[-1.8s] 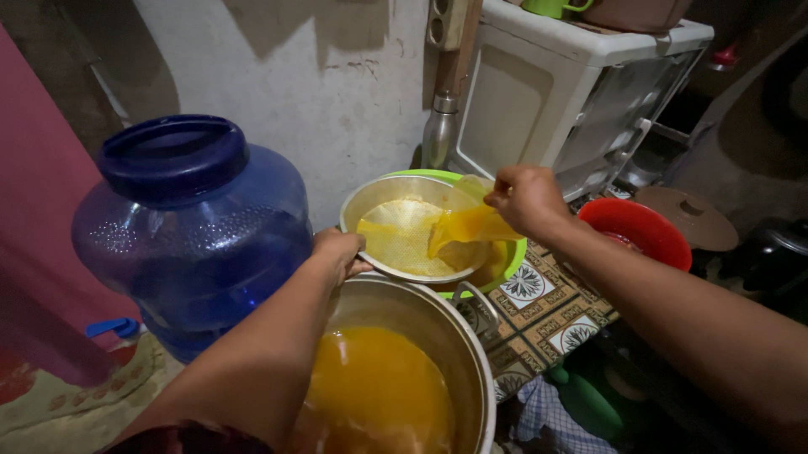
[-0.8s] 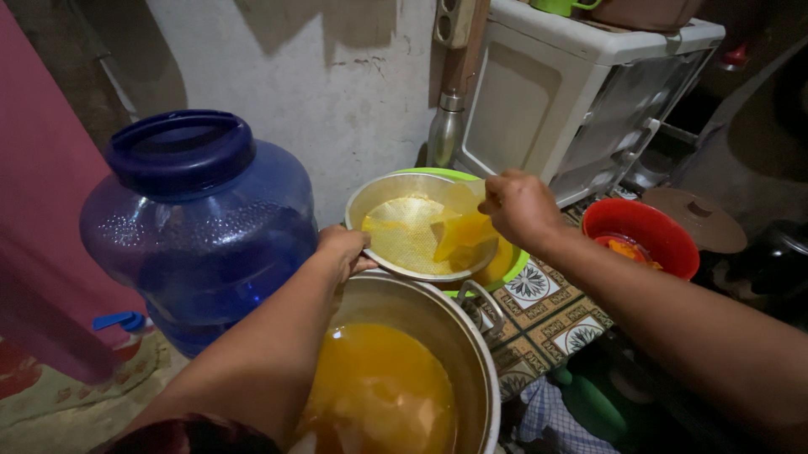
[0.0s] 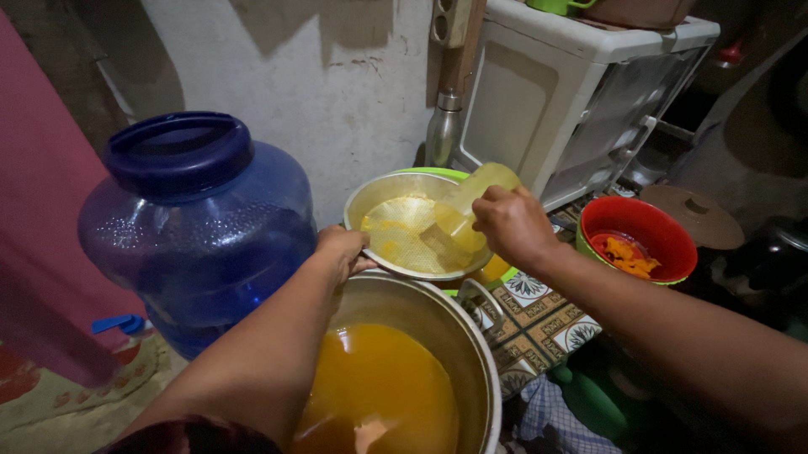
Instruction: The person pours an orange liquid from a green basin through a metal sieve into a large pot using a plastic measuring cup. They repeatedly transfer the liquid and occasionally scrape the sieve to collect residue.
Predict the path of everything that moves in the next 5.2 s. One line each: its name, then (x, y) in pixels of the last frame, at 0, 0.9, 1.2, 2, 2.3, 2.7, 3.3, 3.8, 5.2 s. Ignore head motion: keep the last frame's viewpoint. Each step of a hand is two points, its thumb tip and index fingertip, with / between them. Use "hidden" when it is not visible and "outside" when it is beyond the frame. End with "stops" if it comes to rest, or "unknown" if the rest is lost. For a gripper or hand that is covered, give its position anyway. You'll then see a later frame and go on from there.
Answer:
translucent plastic measuring cup: (470, 212) (384, 371) (386, 361) (372, 393) (417, 284) (477, 196) (492, 204) (486, 208) (477, 215)
right hand: (477, 219)/(483, 219) (402, 387)/(391, 374) (408, 395)/(396, 386) (407, 375)/(415, 378) (473, 256)/(473, 261) (499, 175)/(512, 182) (502, 188)/(516, 184) (504, 195)/(514, 194) (495, 197)/(501, 197)

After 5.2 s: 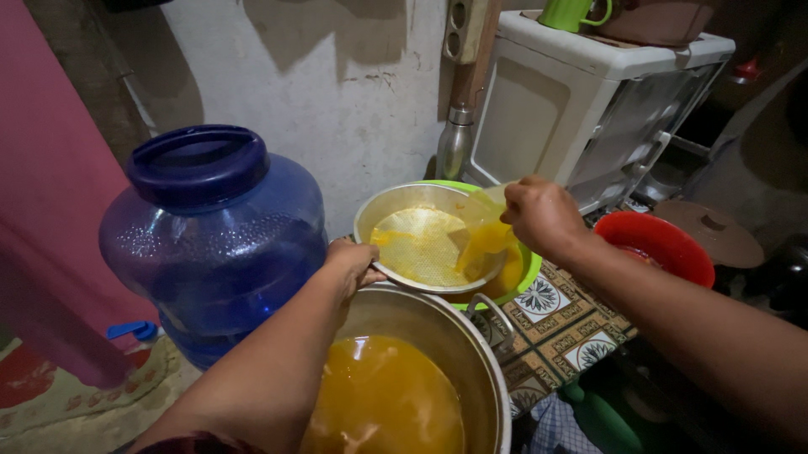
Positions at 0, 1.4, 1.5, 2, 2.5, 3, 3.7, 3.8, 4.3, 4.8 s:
translucent plastic measuring cup: (487, 231) (391, 408) (391, 393) (393, 376) (369, 422) (437, 279) (504, 214) (507, 218) (501, 224) (501, 226)
right hand: (506, 213)/(511, 213) (410, 404)/(404, 394) (411, 411)/(407, 399) (413, 413)/(401, 405) (404, 410)/(398, 410) (496, 249)/(496, 253) (512, 191)/(524, 189) (513, 194)/(525, 191) (516, 200)/(523, 201) (512, 206)/(521, 204)

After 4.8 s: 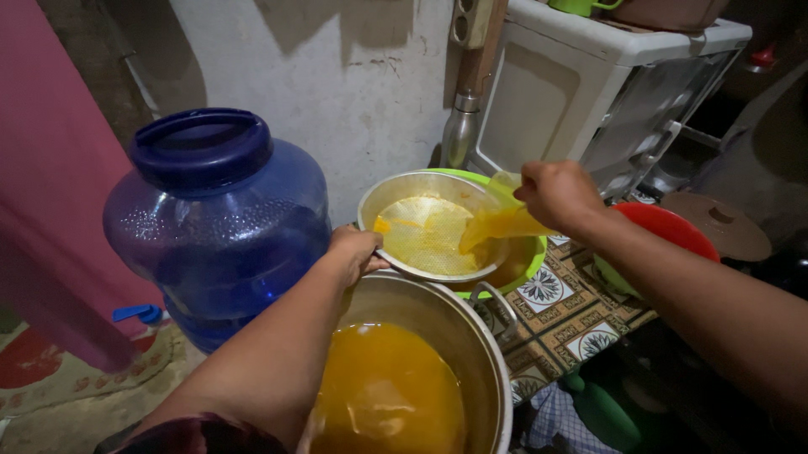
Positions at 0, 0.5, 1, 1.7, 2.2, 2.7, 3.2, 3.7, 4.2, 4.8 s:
translucent plastic measuring cup: (505, 214) (495, 218) (499, 201) (402, 382) (402, 366) (391, 395) (394, 389) (500, 195) (518, 210) (506, 214)
right hand: (518, 195)/(527, 192) (507, 200)/(517, 197) (500, 209)/(508, 209) (427, 354)/(430, 347) (410, 398)/(400, 386) (403, 435)/(389, 428) (440, 343)/(436, 342) (525, 171)/(532, 176) (527, 191)/(537, 183) (520, 198)/(527, 191)

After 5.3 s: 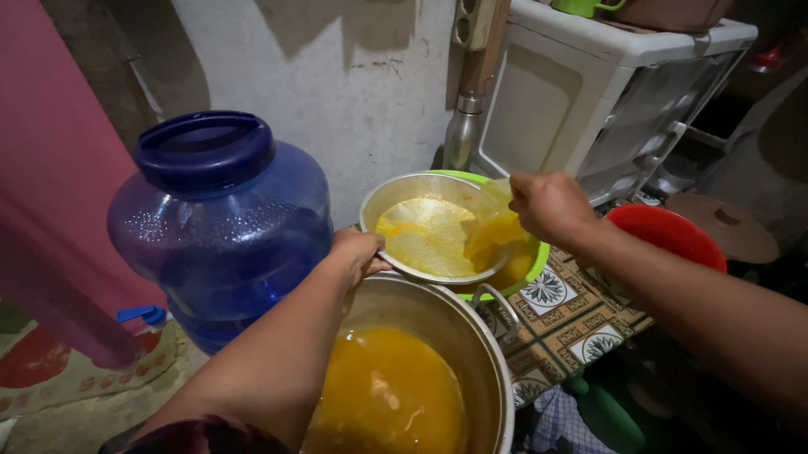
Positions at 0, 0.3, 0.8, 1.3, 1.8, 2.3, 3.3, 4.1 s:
translucent plastic measuring cup: (500, 222) (497, 209) (472, 205) (398, 388) (404, 364) (359, 425) (504, 207) (495, 219)
right hand: (513, 202)/(519, 204) (504, 208)/(513, 212) (527, 173)/(524, 174) (413, 388)/(405, 378) (408, 396)/(392, 377) (390, 437)/(386, 431) (519, 191)/(524, 185) (515, 202)/(513, 195)

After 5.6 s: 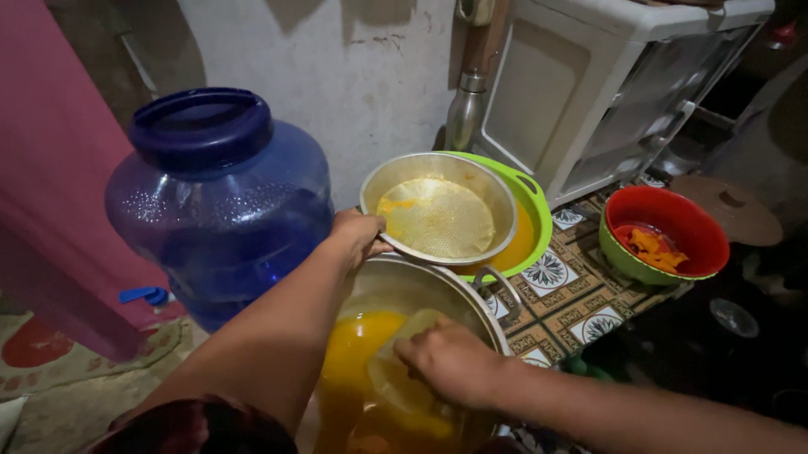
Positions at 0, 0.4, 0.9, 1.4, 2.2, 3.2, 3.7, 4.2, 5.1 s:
translucent plastic measuring cup: (404, 366) (406, 342) (359, 422) (432, 269) (497, 175) (483, 172) (557, 180) (563, 218) (587, 281)
round metal sieve: (438, 208) (439, 210) (439, 209) (441, 200) (439, 202) (438, 202) (436, 196) (430, 190) (431, 189)
right hand: (418, 367)/(407, 355) (415, 377)/(389, 363) (390, 427)/(391, 417) (484, 239)/(483, 240) (508, 156)/(512, 152) (504, 164)/(506, 166) (614, 183)/(603, 182) (609, 216)/(608, 219) (637, 285)/(634, 288)

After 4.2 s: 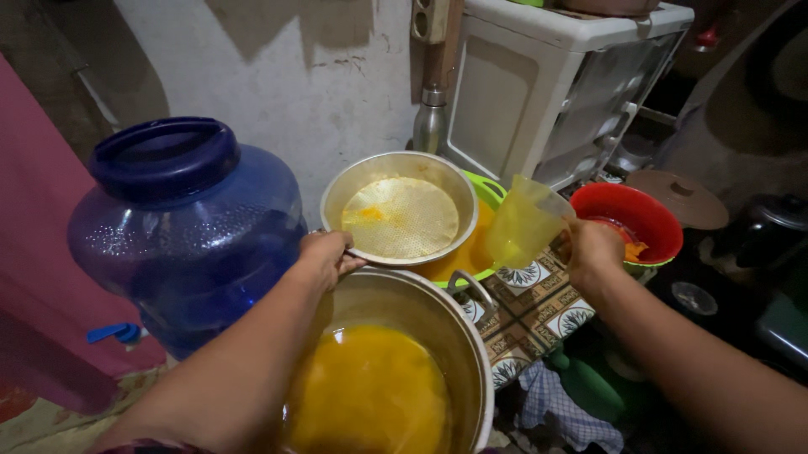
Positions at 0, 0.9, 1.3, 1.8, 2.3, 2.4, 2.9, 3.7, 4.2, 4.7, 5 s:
translucent plastic measuring cup: (526, 224) (557, 283) (534, 310) (529, 306) stops
round metal sieve: (399, 208) (400, 207) (402, 204) (420, 200) (524, 188) (562, 192) (646, 217) stops
large metal pot with handles: (371, 372) (371, 372) (371, 372) (371, 372) (371, 372) (371, 372) (371, 372) (371, 372) (371, 372) (360, 388) (366, 386)
left hand: (352, 239)/(348, 239) (354, 237)/(352, 241) (353, 234)/(351, 236) (372, 224)/(366, 221) (477, 200)/(474, 210) (512, 204)/(507, 214) (604, 234)/(599, 232) (580, 225)/(574, 216) (302, 324)/(282, 306) (202, 385)/(163, 384) (222, 316)/(179, 312)
right hand: (569, 219)/(569, 222) (604, 282)/(602, 286) (567, 315)/(567, 320) (487, 213)/(485, 231) (576, 221)/(567, 224) (611, 227)/(601, 228) (680, 244)/(673, 249) (564, 245)/(554, 241) (472, 299)/(463, 315) (474, 299)/(474, 324) (498, 306)/(494, 329)

